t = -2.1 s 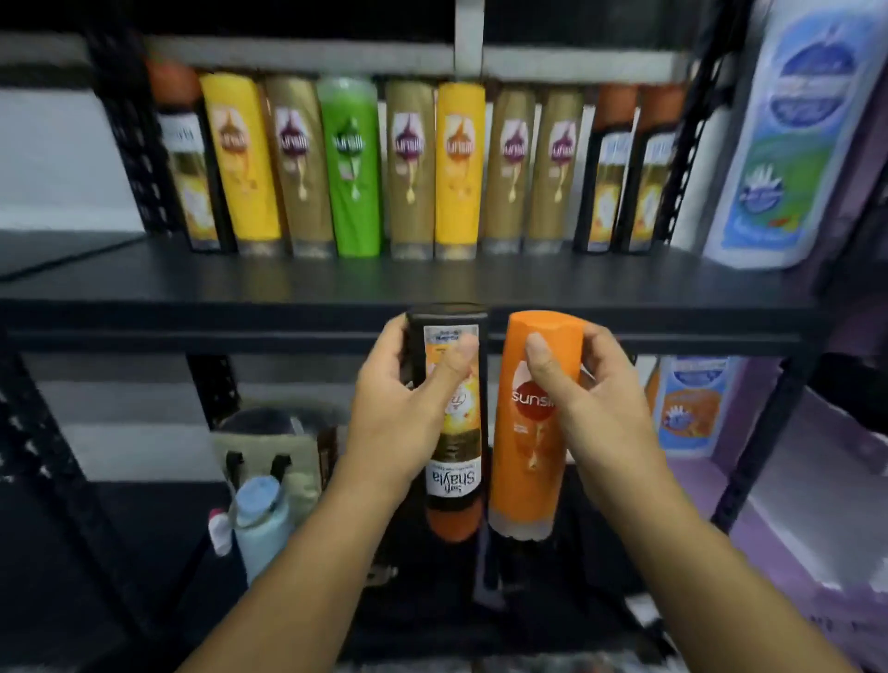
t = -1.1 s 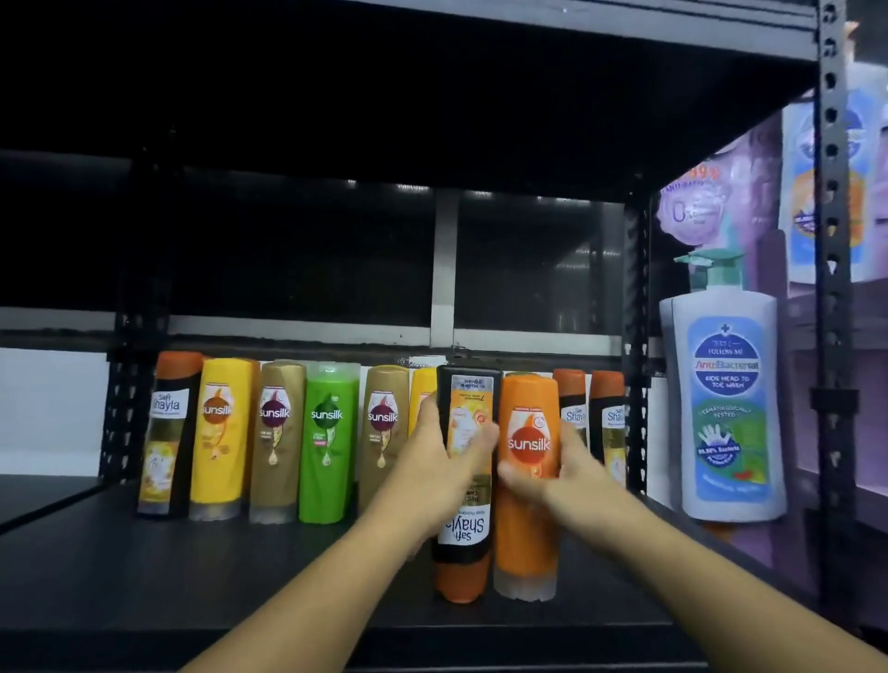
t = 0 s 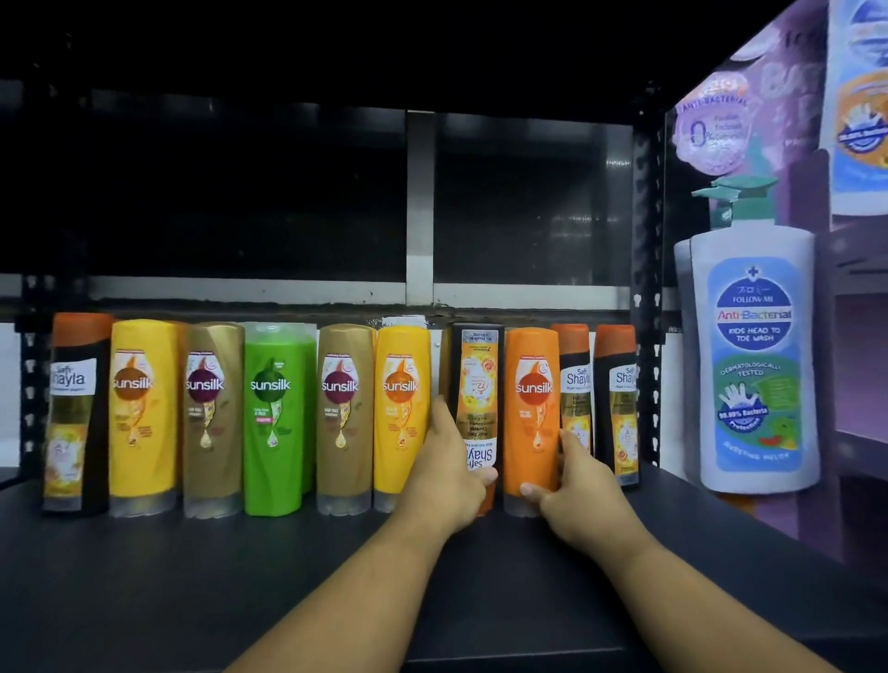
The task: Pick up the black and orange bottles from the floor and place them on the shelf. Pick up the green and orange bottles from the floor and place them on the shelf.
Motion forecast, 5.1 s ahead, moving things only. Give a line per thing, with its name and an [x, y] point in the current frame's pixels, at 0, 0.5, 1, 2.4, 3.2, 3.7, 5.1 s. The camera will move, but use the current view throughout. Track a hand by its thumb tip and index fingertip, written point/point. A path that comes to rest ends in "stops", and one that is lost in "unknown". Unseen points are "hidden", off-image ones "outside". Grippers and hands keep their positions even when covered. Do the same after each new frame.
left hand: [496, 468]/[448, 394] [481, 460]/[447, 427] [480, 461]/[443, 459] outside outside outside outside
right hand: [519, 485]/[542, 436] [508, 485]/[535, 439] [509, 482]/[539, 475] outside outside outside outside

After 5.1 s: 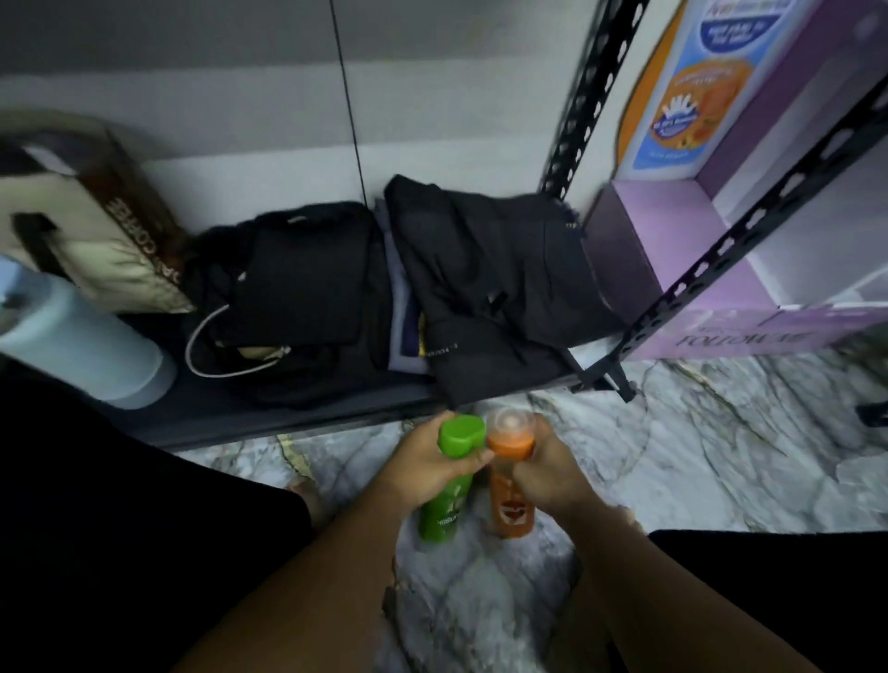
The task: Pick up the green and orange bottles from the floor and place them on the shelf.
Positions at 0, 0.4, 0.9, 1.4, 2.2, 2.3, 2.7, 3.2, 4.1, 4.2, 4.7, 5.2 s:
green Sunsilk bottle: [451, 479] [423, 527] [282, 617] hidden hidden hidden hidden hidden hidden hidden hidden hidden
orange Sunsilk bottle: [511, 472] [485, 513] [457, 492] hidden hidden hidden hidden hidden hidden hidden hidden hidden
left hand: [489, 461]/[476, 441] [450, 501]/[433, 461] [417, 421]/[367, 364] unknown
right hand: [489, 459]/[505, 430] [478, 491]/[494, 477] [457, 423]/[497, 373] unknown

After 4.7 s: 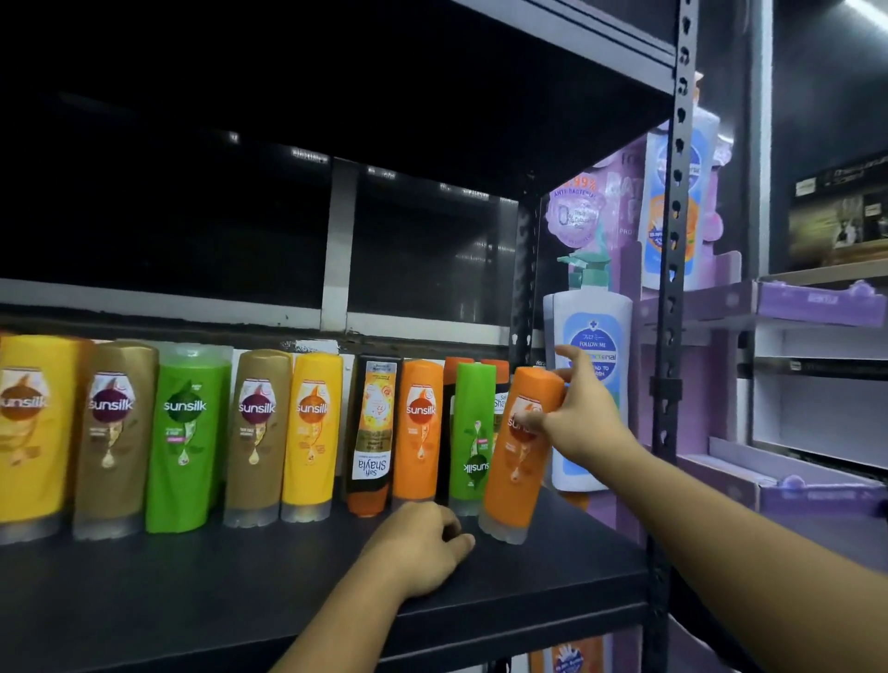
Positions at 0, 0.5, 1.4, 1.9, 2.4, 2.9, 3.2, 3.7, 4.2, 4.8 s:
orange Sunsilk bottle: [522, 454] [500, 454] [507, 435] [505, 433] [511, 429] stops
left hand: [474, 535]/[462, 537] [471, 538]/[460, 532] [473, 477]/[456, 459] [473, 480]/[450, 485] [439, 528]/[417, 523] [229, 583]/[223, 568] [205, 590]/[202, 584] [194, 603]/[200, 588] [192, 616]/[194, 594] outside
right hand: [518, 417]/[554, 347] [481, 486]/[506, 427] [510, 485]/[525, 456] [509, 486]/[519, 492] [480, 508]/[488, 512] [255, 589]/[268, 575] [262, 584]/[267, 561] [273, 585]/[267, 581] [267, 605]/[274, 595] [312, 620]/[342, 620]

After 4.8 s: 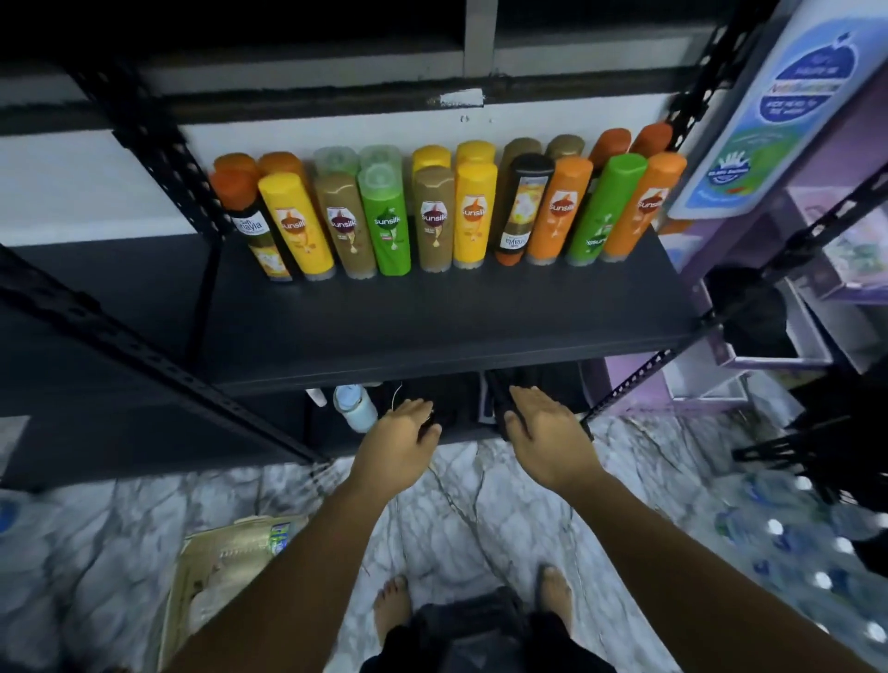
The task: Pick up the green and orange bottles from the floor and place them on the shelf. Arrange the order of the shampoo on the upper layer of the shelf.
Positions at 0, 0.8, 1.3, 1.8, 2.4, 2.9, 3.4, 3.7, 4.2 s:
left hand: [434, 425]/[426, 402] [529, 276]/[508, 239] outside unknown
right hand: [512, 413]/[516, 390] [599, 270]/[561, 227] outside unknown

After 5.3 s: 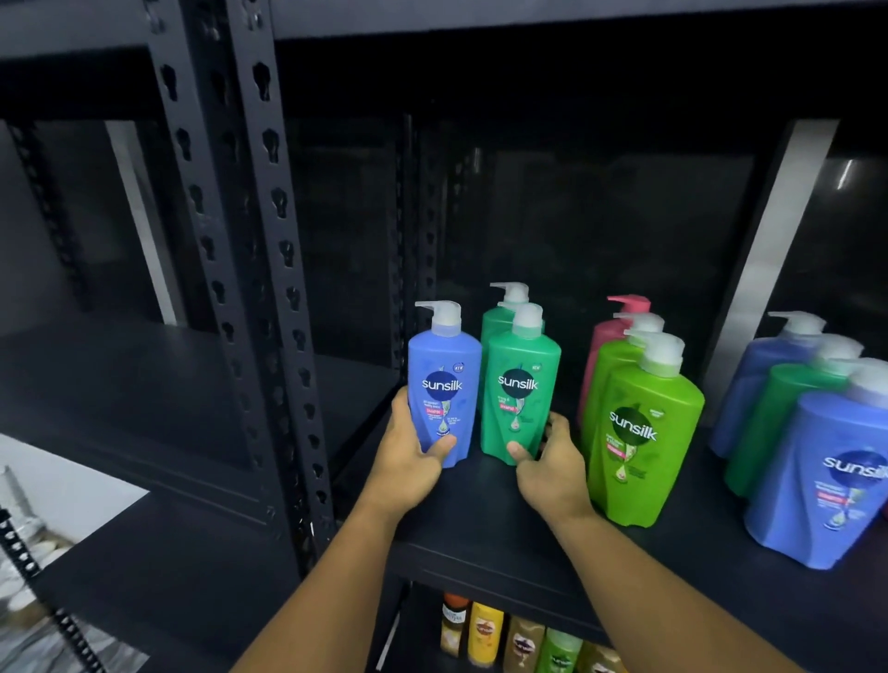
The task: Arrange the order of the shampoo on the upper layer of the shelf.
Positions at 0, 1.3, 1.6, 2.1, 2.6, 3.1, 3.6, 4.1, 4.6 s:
blue Sunsilk pump bottle: [443, 391] [494, 421] [518, 443] [812, 604] outside outside outside stops
blue Sunsilk pump bottle: [826, 475] [826, 475] [826, 475] [826, 475] [826, 475] [826, 475] [828, 469] outside outside
left hand: [448, 441]/[428, 388] [487, 466]/[475, 422] [505, 480]/[501, 438] [683, 586]/[679, 539] [803, 626]/[768, 561] [789, 622]/[746, 555] [768, 601]/[739, 548] stops
right hand: [514, 450]/[535, 421] [554, 543]/[564, 484] [595, 566]/[612, 499] [689, 615]/[743, 528] outside outside [790, 532]/outside [857, 546]/outside outside

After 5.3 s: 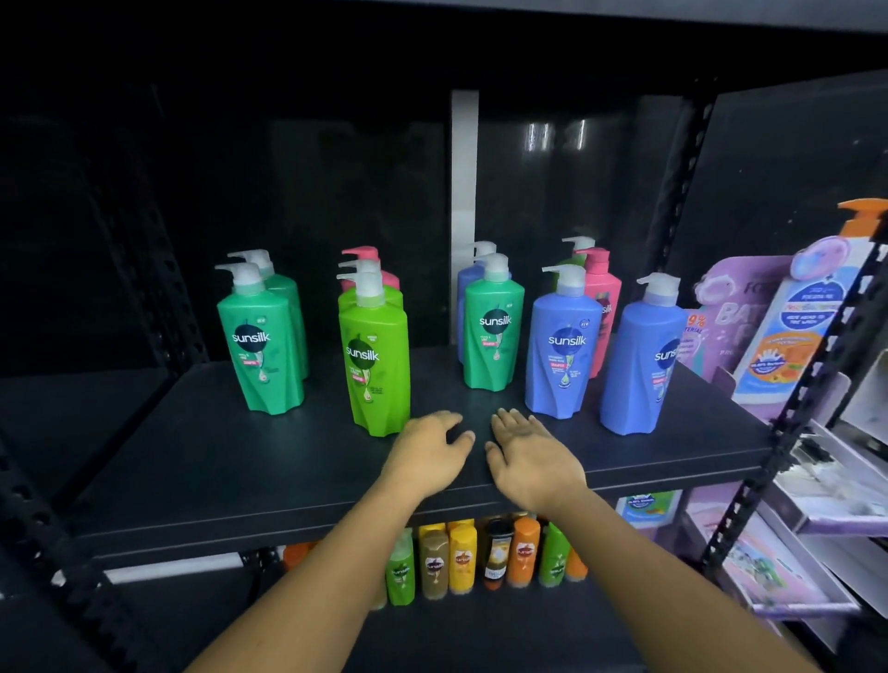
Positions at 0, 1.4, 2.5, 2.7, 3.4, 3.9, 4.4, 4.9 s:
teal Sunsilk pump bottle: [491, 329] [443, 393] [249, 375] stops
lime green Sunsilk pump bottle: [375, 364] [375, 364] [375, 364] [375, 364] [375, 364] [375, 364] [380, 362] [422, 362]
lime green Sunsilk pump bottle: [350, 300] [350, 300] [350, 300] [350, 300] [350, 300] [350, 300] [350, 300] [402, 296]
left hand: [471, 430]/[458, 409] [449, 439]/[424, 386] [249, 423]/[228, 379] [249, 419]/[228, 384] [344, 462]/[345, 433] [345, 367]/[323, 350] [351, 348]/[358, 336] [389, 342]/[402, 335]
right hand: [489, 439]/[495, 407] [451, 451]/[451, 410] [319, 474]/[327, 442] [323, 474]/[326, 440] [376, 456]/[371, 443] [386, 430]/[427, 380] [362, 416]/[399, 372] [419, 414]/[436, 379]

